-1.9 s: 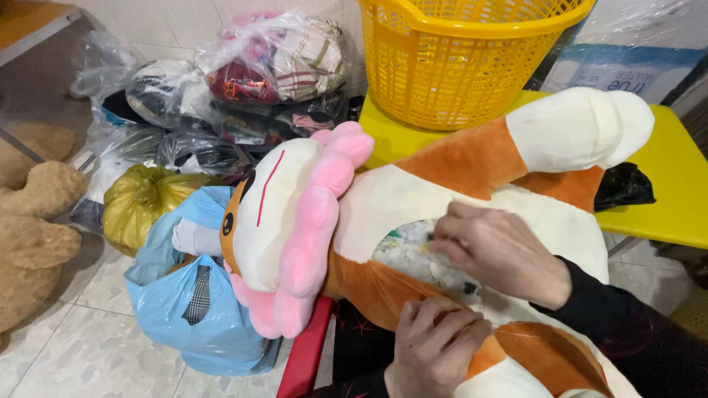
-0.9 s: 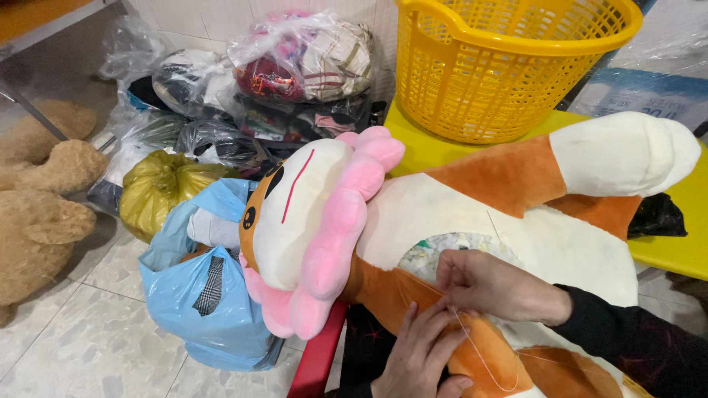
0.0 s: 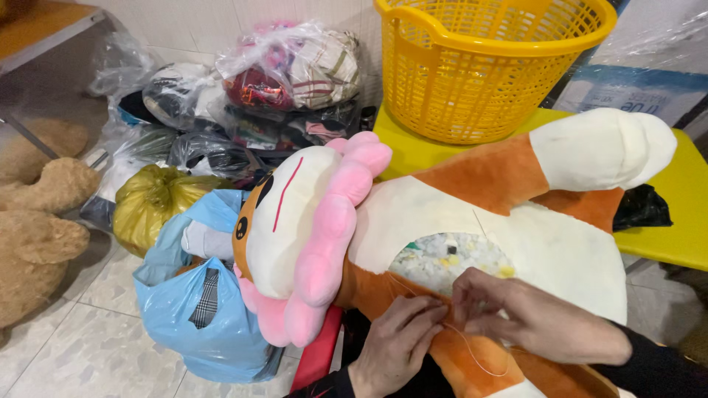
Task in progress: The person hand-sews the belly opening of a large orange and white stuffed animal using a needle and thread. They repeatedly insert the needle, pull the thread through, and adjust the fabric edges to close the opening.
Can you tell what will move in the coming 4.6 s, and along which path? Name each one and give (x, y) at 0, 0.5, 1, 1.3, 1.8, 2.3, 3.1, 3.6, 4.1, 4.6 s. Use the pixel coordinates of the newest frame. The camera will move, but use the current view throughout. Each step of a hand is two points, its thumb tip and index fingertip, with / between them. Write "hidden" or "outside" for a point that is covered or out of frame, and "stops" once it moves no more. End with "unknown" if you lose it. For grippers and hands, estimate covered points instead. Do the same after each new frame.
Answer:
sewing needle with white thread: (480, 226) (484, 225) (416, 260) (400, 267) (401, 270) (396, 270) (392, 269) (387, 260) (387, 259) (389, 205)
left hand: (433, 331)/(436, 313) (403, 355)/(412, 343) (388, 300)/(381, 260) (386, 301)/(374, 261) (387, 304)/(376, 263) (388, 304)/(378, 264) (388, 305)/(380, 263) (389, 314)/(386, 263) (378, 316)/(390, 267) (372, 289)/(371, 256)
right hand: (476, 330)/(466, 310) (489, 233)/(498, 232) (424, 262)/(426, 258) (407, 271)/(409, 271) (410, 272)/(411, 276) (406, 271)/(406, 273) (398, 267)/(404, 266) (392, 261)/(395, 261) (388, 263)/(396, 262) (387, 201)/(394, 201)

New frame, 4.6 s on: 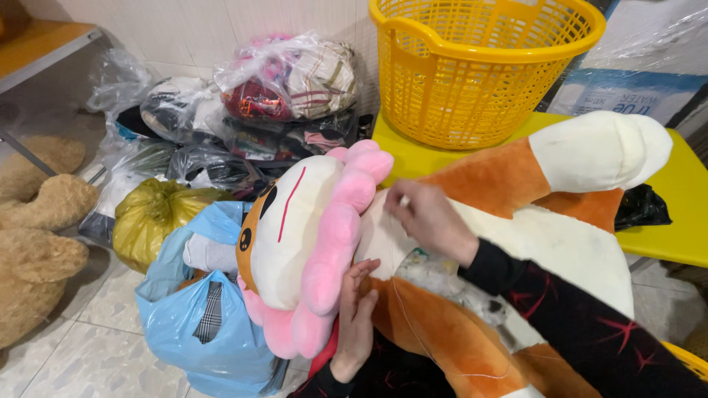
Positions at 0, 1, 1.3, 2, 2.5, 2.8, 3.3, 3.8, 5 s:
large orange and white stuffed animal: (440, 254) (473, 261) (482, 261) (485, 254) (474, 258) (486, 256) (496, 256) (482, 257) (457, 248)
sewing needle with white thread: (389, 210) (558, 129) (569, 127) (598, 84) (592, 91) (606, 104) (622, 94) (602, 61) (491, 57)
left hand: (376, 295)/(373, 261) (489, 327)/(494, 312) (481, 287)/(484, 290) (478, 308)/(487, 302) (464, 309)/(465, 310) (489, 296)/(476, 296) (462, 265)/(458, 257) (440, 314)/(451, 303) (387, 271)/(399, 264)
right hand: (387, 206)/(394, 206) (562, 128)/(561, 128) (574, 125)/(570, 128) (608, 77)/(600, 82) (602, 86)/(592, 92) (618, 96)/(605, 98) (628, 90)/(618, 92) (612, 53)/(595, 56) (500, 32)/(502, 39)

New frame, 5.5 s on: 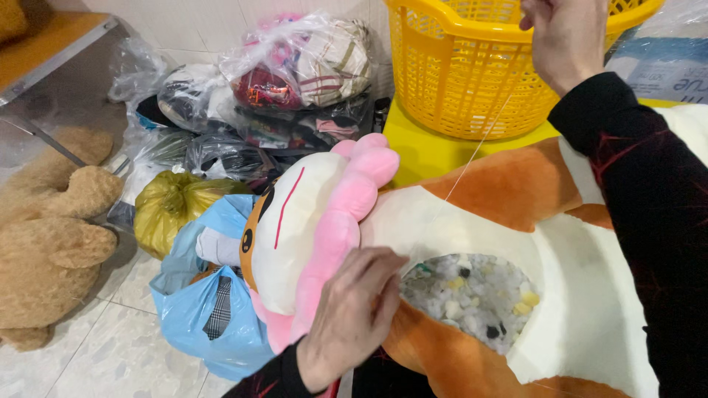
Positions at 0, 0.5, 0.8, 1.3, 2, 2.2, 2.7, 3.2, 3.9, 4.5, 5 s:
large orange and white stuffed animal: (456, 261) (452, 259) (459, 258) (450, 258) (453, 260) (453, 260) (454, 262) (454, 261) (448, 266) (449, 265) (445, 270)
sewing needle with white thread: (524, 44) (531, 102) (391, 242) (401, 260) (402, 259) (400, 247) (395, 230) (398, 223) (391, 224) (394, 210) (404, 190)
left hand: (397, 286)/(403, 266) (383, 329)/(385, 307) (420, 362)/(421, 325) (432, 369)/(434, 332) (436, 368)/(438, 332) (436, 371)/(438, 334) (435, 371)/(437, 335) (437, 373)/(441, 338) (461, 380)/(452, 330) (485, 386)/(496, 355) (477, 395)/(483, 361)
right hand: (538, 5)/(526, 13) (544, 7)/(528, 21) (415, 247)/(401, 240) (411, 266)/(409, 258) (414, 263)/(416, 258) (414, 251)/(413, 247) (408, 235)/(404, 229) (405, 227)/(406, 221) (397, 226)/(398, 219) (401, 214)/(403, 208) (413, 196)/(412, 188)

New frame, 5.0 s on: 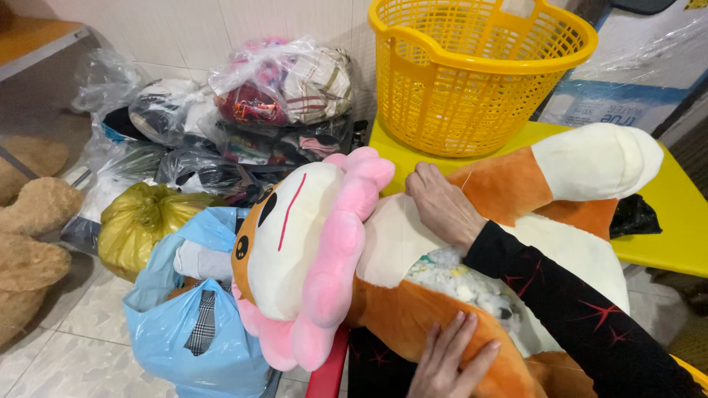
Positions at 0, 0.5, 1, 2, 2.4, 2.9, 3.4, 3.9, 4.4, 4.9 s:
sewing needle with white thread: (407, 192) (419, 190) (420, 201) (414, 269) (411, 271) (412, 274) (410, 274) (409, 276) (406, 279) (398, 279)
left hand: (481, 371)/(484, 339) (403, 292)/(387, 272) (417, 321)/(393, 291) (450, 376)/(418, 312) (455, 378)/(423, 313) (455, 380)/(430, 315) (456, 381)/(431, 314) stops
right hand: (416, 197)/(415, 190) (427, 194)/(426, 187) (426, 203)/(429, 195) (423, 273)/(422, 269) (424, 277)/(422, 273) (423, 278)/(421, 275) (422, 279)/(417, 273) (420, 282)/(420, 278) (416, 283)/(415, 282) (423, 292)/(407, 283)

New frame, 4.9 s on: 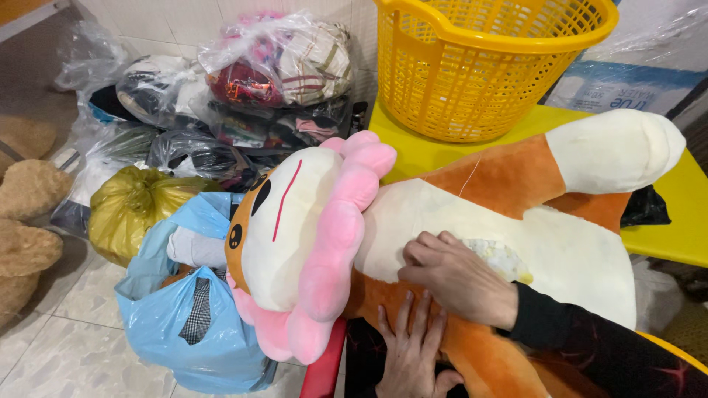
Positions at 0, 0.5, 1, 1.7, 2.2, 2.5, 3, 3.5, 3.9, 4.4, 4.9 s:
sewing needle with white thread: (399, 276) (501, 265) (511, 262) (521, 259) (483, 265) (436, 281) (410, 276) stops
left hand: (458, 376)/(437, 309) (421, 328)/(404, 290) (402, 365)/(394, 363) (386, 382)/(387, 375) (383, 375)/(381, 372) (381, 366)/(381, 354) (380, 288)/(389, 264) (391, 287)/(397, 263) (390, 288)/(396, 263) (392, 289)/(394, 265) (398, 268)/(398, 267)
right hand: (426, 291)/(408, 280) (525, 272)/(524, 289) outside/(693, 287) (562, 268)/(540, 260) (496, 270)/(489, 266) (446, 285)/(440, 276) (416, 278)/(416, 274) (417, 279)/(415, 278) (413, 277)/(414, 277) (412, 277)/(413, 279) (409, 273)/(411, 275)

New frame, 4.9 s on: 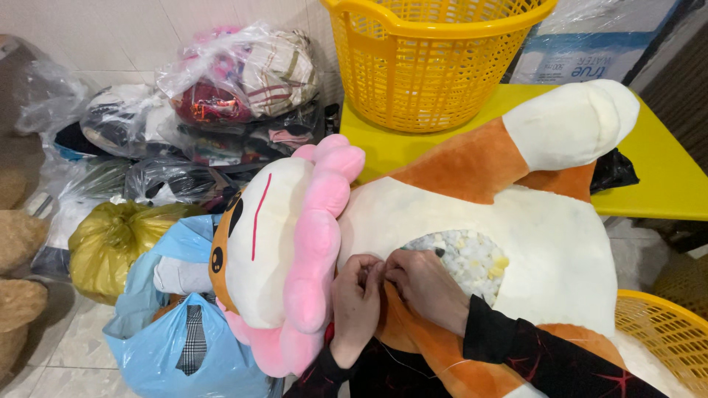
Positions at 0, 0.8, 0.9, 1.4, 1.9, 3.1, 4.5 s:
sewing needle with white thread: (385, 272) (508, 58) (552, 26) (573, 91) (574, 83) (387, 268) (391, 267)
left hand: (378, 266)/(378, 265) (401, 238)/(407, 237) (397, 234)/(399, 238) (376, 204)/(372, 208) (371, 194)/(368, 202) (359, 267)/(356, 248) (427, 359)/(406, 308)
right hand: (388, 270)/(391, 271) (510, 56)/(492, 68) (553, 27)/(530, 41) (628, 28)/(600, 42) (621, 47)/(608, 50) (407, 267)/(399, 266) (410, 270)/(410, 270)

